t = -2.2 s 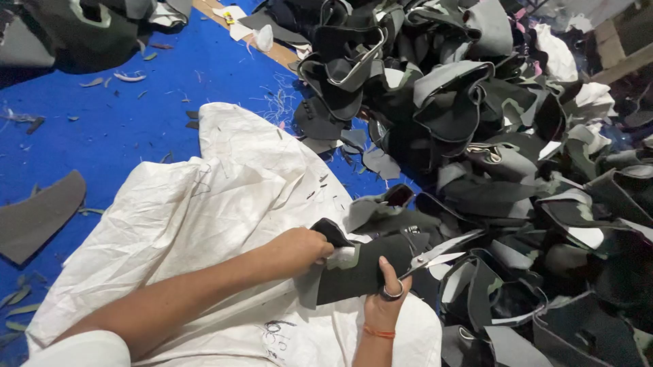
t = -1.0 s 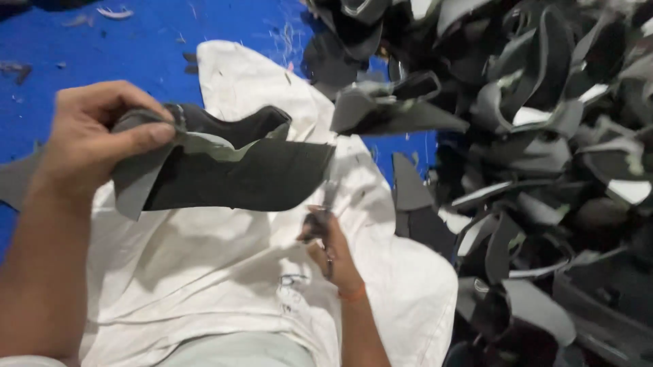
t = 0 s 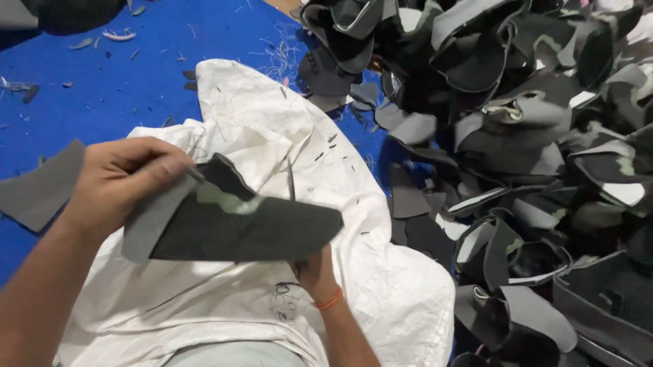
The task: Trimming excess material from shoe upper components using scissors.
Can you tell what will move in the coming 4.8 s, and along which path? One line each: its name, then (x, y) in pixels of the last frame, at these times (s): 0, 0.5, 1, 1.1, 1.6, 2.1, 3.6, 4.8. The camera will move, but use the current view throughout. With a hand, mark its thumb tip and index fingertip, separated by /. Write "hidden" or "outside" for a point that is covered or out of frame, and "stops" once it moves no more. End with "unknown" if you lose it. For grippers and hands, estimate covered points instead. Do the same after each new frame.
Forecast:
large metal scissors: (293, 194) (380, 218) (415, 225) (415, 225) (406, 223) (407, 218) (297, 220) (421, 226)
black and grey shoe upper: (230, 219) (344, 195) (361, 197) (365, 195) (365, 184) (351, 190) (316, 141) (366, 202)
left hand: (181, 173)/(189, 167) (306, 200)/(303, 199) (294, 164)/(293, 184) (304, 177)/(299, 190) (330, 237)/(342, 214) (323, 205)/(315, 208) (265, 145)/(273, 141) (322, 154)/(327, 144)
right hand: (288, 245)/(291, 222) (337, 238)/(354, 202) (370, 250)/(383, 212) (368, 246)/(383, 210) (357, 246)/(375, 215) (364, 249)/(376, 215) (317, 256)/(273, 233) (360, 237)/(376, 228)

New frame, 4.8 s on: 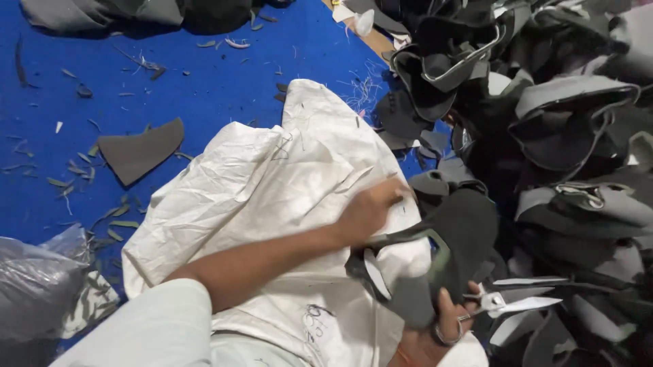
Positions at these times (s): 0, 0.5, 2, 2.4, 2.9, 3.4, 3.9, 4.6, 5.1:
large metal scissors: (492, 303) (492, 300) (479, 292) (480, 294) (405, 278) (403, 282) (412, 283) (433, 281) (447, 276)
black and grey shoe upper: (434, 260) (421, 257) (388, 244) (396, 292) (416, 233) (422, 234) (419, 232) (405, 212) (399, 229)
left hand: (399, 201)/(407, 193) (407, 264)/(419, 258) (425, 223)/(441, 249) (408, 255)/(438, 264) (385, 181)/(418, 193) (392, 186)/(424, 199) (398, 187)/(435, 199) (390, 181)/(415, 187) (413, 219)/(429, 201)
right hand: (419, 294)/(441, 290) (440, 279)/(457, 263) (434, 292)/(456, 279) (451, 290)/(478, 282) (437, 335)/(370, 276) (413, 328)/(373, 281) (425, 329)/(381, 290) (422, 320)/(402, 290) (412, 287)/(417, 266)

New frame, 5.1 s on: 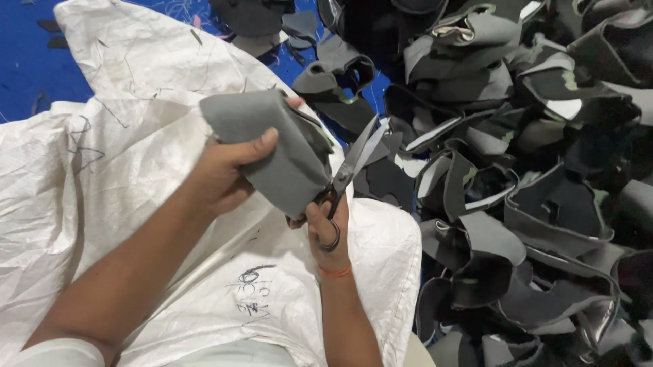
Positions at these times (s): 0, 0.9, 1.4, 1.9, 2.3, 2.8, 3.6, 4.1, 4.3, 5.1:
large metal scissors: (344, 176) (336, 186) (335, 183) (331, 182) (351, 180) (376, 188) (420, 177) (410, 178) (390, 174) (389, 171)
black and grey shoe upper: (273, 151) (262, 150) (259, 149) (260, 149) (260, 150) (282, 177) (291, 179) (294, 185) (294, 189) (289, 186)
left hand: (276, 138)/(292, 104) (272, 153)/(284, 99) (275, 151)/(285, 96) (275, 150)/(284, 99) (273, 151)/(287, 100) (296, 188)/(307, 149) (307, 183)/(292, 126) (302, 172)/(303, 128) (300, 150)/(318, 138) (299, 149)/(315, 136)
right hand: (312, 206)/(313, 178) (324, 194)/(343, 173) (322, 187)/(340, 179) (318, 190)/(335, 184) (322, 191)/(340, 183) (329, 198)/(355, 179) (346, 215)/(370, 183) (330, 219)/(356, 181) (295, 214)/(333, 174) (305, 202)/(336, 173)

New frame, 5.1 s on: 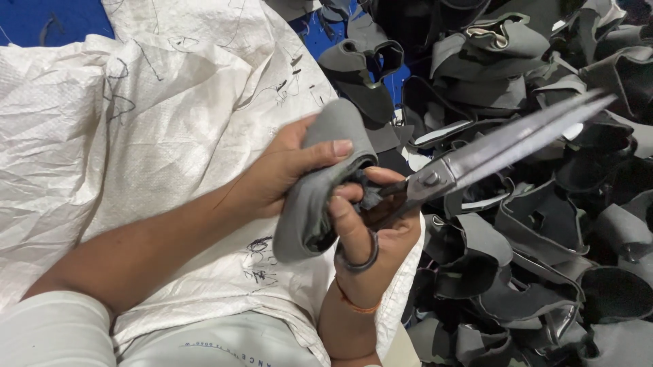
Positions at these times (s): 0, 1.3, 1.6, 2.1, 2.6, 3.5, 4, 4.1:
large metal scissors: (431, 180) (463, 206) (439, 185) (416, 171) (403, 174) (379, 132) (371, 144) (366, 141)
black and grey shoe upper: (321, 178) (345, 168) (318, 199) outside hidden hidden hidden hidden
black and grey shoe upper: hidden hidden hidden hidden hidden outside (284, 98) (290, 150)
black and grey shoe upper: hidden hidden hidden hidden hidden hidden outside (308, 10)
left hand: (342, 143)/(352, 130) (327, 158)/(334, 155) (278, 153)/(280, 74) outside (291, 90)/(295, 68) outside (258, 171)/(277, 166) (245, 206)/(264, 199)
right hand: (339, 198)/(372, 173) (384, 210)/(413, 185) (375, 219)/(398, 207) (373, 180)/(393, 153) (367, 181)/(379, 161) (354, 140)/(354, 128) (345, 148)/(350, 132) (341, 152)/(346, 133)

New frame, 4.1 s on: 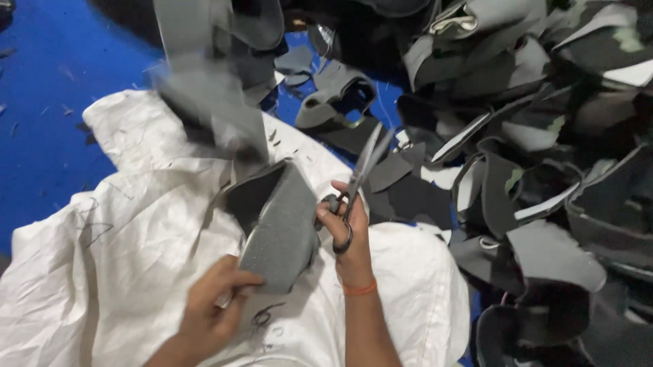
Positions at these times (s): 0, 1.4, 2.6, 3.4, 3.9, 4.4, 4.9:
large metal scissors: (353, 188) (343, 208) (377, 169) (369, 197) (298, 249) (257, 247) (372, 239)
black and grey shoe upper: (273, 224) hidden (334, 186) (306, 181) (259, 142) (262, 139) (280, 163)
black and grey shoe upper: (216, 112) hidden (246, 153) stops
black and grey shoe upper: (189, 25) (177, 118) stops
right hand: (325, 209)/(334, 185) (329, 236)/(309, 203) (375, 217)/(347, 181) (311, 213)/(329, 190) (288, 300)/(280, 253) (311, 283)/(246, 280) (297, 245)/(339, 210)

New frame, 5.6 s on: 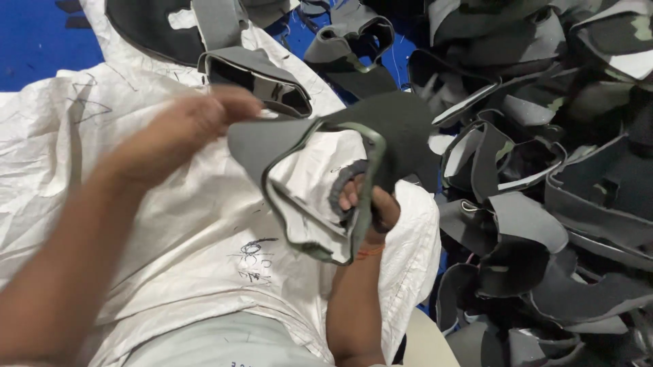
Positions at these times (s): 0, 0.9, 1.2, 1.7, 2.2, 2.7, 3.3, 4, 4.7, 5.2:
large metal scissors: (357, 178) (325, 221) (326, 214) (366, 184) (418, 176) (442, 179) (333, 216) (331, 217) (329, 208) (322, 212)
black and grey shoe upper: (337, 163) (274, 70) (266, 69) (243, 54) (317, 208) (312, 153) (279, 127) (274, 127) (280, 131) (269, 133)
left hand: (224, 111)/(241, 104) (270, 149)/(278, 118) (253, 159)/(260, 124) (235, 162)/(241, 120) (213, 197)/(314, 178) (279, 115)/(310, 111) (225, 95)/(271, 60) (222, 101)/(267, 60) (235, 106)/(277, 70) (230, 102)/(275, 66)
right hand: (377, 189)/(363, 177) (380, 267)/(287, 247) (387, 248)/(301, 245) (354, 227)/(327, 194) (359, 193)/(381, 159) (380, 176)/(420, 153) (406, 245)/(305, 247) (381, 252)/(300, 243) (379, 239)/(304, 238) (355, 246)/(301, 240)

